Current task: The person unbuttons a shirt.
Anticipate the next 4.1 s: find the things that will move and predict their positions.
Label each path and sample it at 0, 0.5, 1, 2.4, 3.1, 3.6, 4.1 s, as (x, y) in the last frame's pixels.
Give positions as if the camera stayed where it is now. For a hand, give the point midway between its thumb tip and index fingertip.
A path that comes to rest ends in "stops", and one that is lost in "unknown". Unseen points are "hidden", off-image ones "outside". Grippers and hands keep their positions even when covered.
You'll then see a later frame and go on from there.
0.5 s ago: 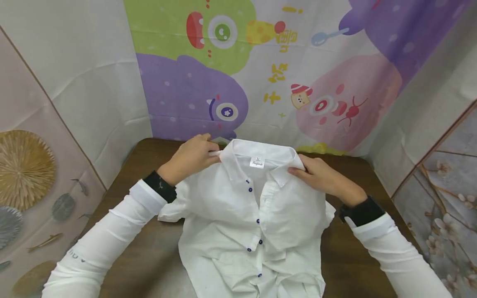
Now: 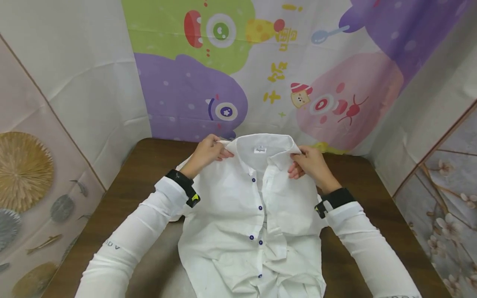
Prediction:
left hand: (222, 144) (221, 151) (189, 189) (177, 188) (196, 248) (226, 263) (220, 262)
right hand: (285, 154) (280, 157) (312, 198) (311, 208) (306, 264) (287, 266) unknown

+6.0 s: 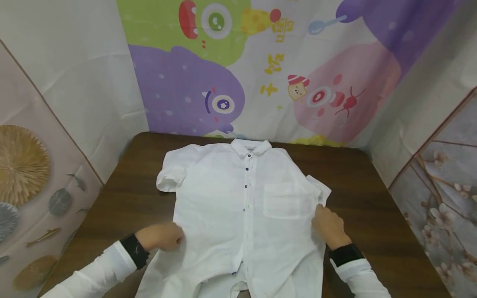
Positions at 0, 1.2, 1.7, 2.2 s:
left hand: (175, 241) (188, 201) (200, 209) (230, 271)
right hand: (311, 214) (300, 208) (296, 217) (252, 280)

